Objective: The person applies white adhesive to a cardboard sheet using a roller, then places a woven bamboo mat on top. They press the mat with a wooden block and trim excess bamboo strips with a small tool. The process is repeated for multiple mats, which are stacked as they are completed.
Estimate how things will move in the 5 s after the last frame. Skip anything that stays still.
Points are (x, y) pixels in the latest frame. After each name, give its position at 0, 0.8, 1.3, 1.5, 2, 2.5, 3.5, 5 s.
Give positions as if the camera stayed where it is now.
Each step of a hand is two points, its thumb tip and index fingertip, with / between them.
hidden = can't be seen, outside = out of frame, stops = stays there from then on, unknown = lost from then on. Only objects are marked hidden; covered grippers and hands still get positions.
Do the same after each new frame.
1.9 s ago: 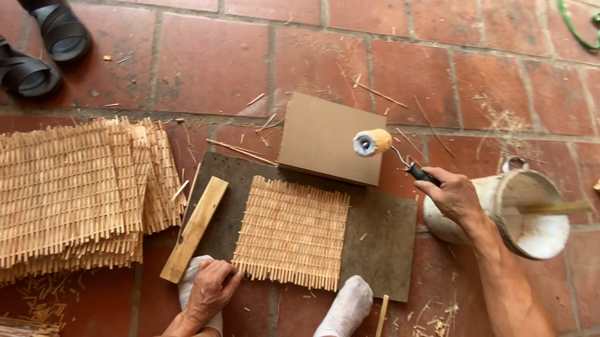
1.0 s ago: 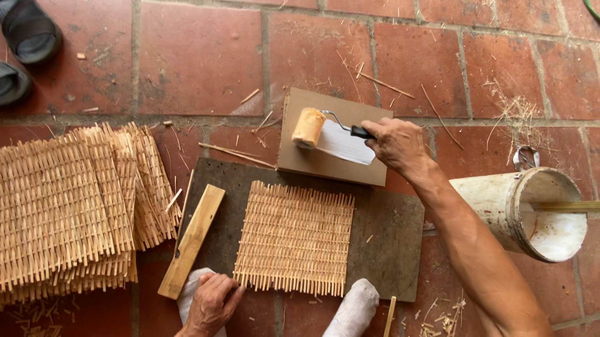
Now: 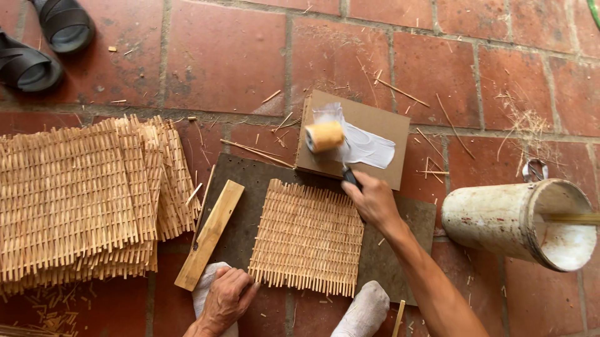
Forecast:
paint roller with black handle: (333, 145) (319, 153) (427, 163) (404, 180) (412, 165) (395, 147) (363, 125) (347, 107)
right hand: (346, 184)/(349, 180) (360, 163)/(357, 152) (471, 192)/(469, 184) (418, 222)/(425, 205) (416, 201)/(411, 200) (399, 187)/(396, 190) (368, 165)/(371, 170) (393, 109)/(392, 101)

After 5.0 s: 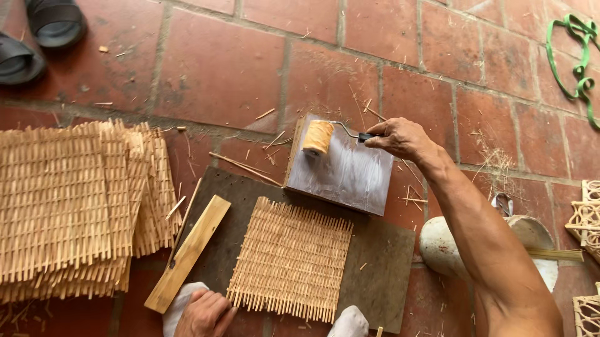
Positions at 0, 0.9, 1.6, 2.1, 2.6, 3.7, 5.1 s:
paint roller with black handle: (330, 136) (349, 127) (323, 148) (415, 198) (320, 184) (522, 314) (530, 312)
woven bamboo mat: (291, 259) (291, 259) (291, 259) (291, 259) (291, 259) (291, 259) (359, 210)
left hand: (233, 309)/(223, 313) (228, 313)/(221, 314) (229, 312)/(222, 313) (233, 311)/(225, 313) (231, 309)/(224, 312) (224, 255)/(222, 244) (271, 169)/(276, 164)
right hand: (373, 143)/(372, 134) (385, 132)/(385, 126) (358, 157)/(357, 149) (450, 209)/(454, 200) (356, 193)/(355, 182) outside (428, 217)/(422, 209)

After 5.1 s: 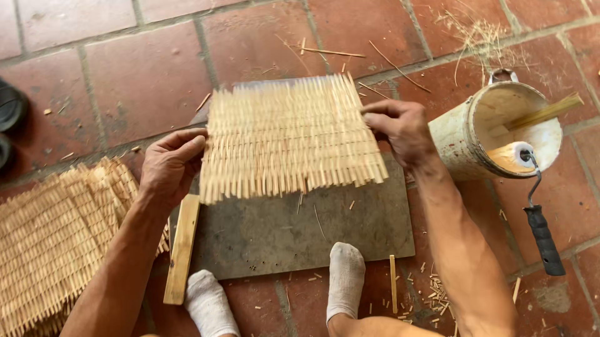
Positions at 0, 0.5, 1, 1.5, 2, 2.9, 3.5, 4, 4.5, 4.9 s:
woven bamboo mat: (289, 139) (291, 116) (295, 118) (297, 116) (299, 114) (291, 123) (294, 150) (301, 181) (302, 182) (310, 168)
left hand: (196, 137)/(203, 131) (233, 120)/(234, 116) (238, 122)/(238, 117) (242, 123)/(241, 117) (245, 120)/(244, 116) (235, 132)/(238, 127) (241, 160)/(242, 155) (245, 197)/(245, 189) (247, 200)/(243, 190) (240, 190)/(232, 174)
right hand: (368, 116)/(362, 111) (348, 112)/(347, 105) (352, 112)/(349, 106) (351, 112)/(349, 108) (353, 108)/(352, 105) (351, 125)/(348, 120) (353, 150)/(356, 146) (356, 185)/(360, 179) (355, 185)/(358, 179) (369, 183)/(373, 177)

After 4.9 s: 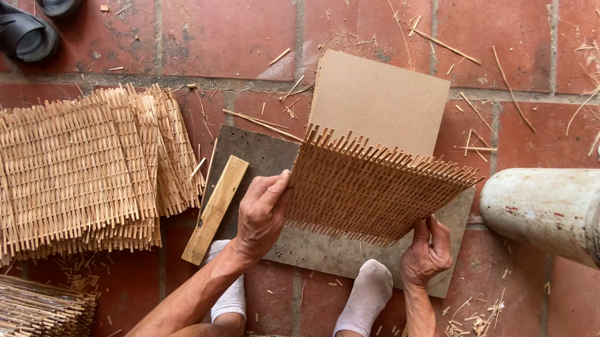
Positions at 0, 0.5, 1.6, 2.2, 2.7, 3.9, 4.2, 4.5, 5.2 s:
woven bamboo mat: (370, 189) (353, 204) (57, 68) outside outside outside outside outside outside
left hand: (289, 189)/(288, 171) (271, 201)/(269, 182) outside outside outside outside outside outside outside
right hand: (421, 220)/(428, 215) (425, 240)/(437, 235) (246, 26)/outside outside outside outside outside outside outside

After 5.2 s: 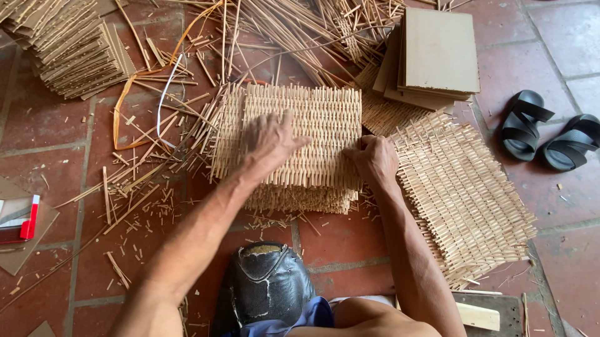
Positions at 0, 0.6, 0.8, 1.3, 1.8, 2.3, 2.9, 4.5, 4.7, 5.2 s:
woven bamboo mat: (302, 137) (300, 140) (300, 141) (298, 144) (294, 143) (295, 143) (301, 136) (332, 179) (332, 179) hidden
left hand: (297, 139)/(293, 118) (308, 146)/(298, 118) (301, 143)/(295, 119) (290, 133)/(278, 106) (299, 145)/(295, 116) (301, 147)/(295, 117) (310, 137)/(301, 106) unknown
right hand: (347, 147)/(356, 151) (323, 133)/(322, 102) (310, 139)/(320, 113) (307, 139)/(313, 115) (308, 140)/(310, 116) (299, 157)/(313, 120) (315, 126)/(323, 100) outside outside outside

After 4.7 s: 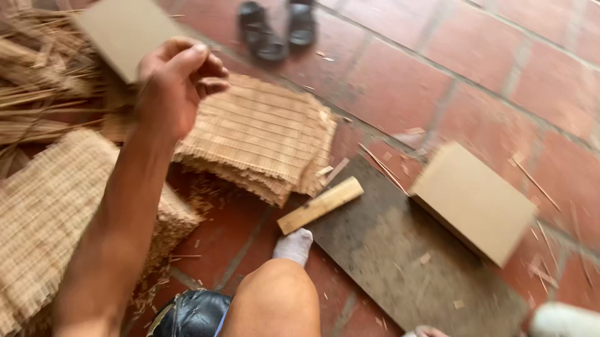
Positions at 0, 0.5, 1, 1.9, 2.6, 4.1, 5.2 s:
stack of cardboard sheets: (473, 203) (473, 203) (473, 203) (470, 211) (481, 217) (510, 209) (506, 212)
cardboard sheet: hidden hidden hidden hidden hidden (504, 230) (483, 234)
left hand: (198, 62)/(196, 64) (364, 163)/(368, 153) (403, 207)/(419, 199) (447, 187)/(424, 186) (435, 198)/(445, 159) (460, 195)/(463, 156) (455, 198)/(463, 161)
right hand: (412, 309)/(412, 309) (507, 258)/(528, 248) (492, 231)/(503, 220) (502, 233)/(493, 240) (484, 256)/(500, 247) (470, 224)/(474, 207) (449, 243)/(461, 225)

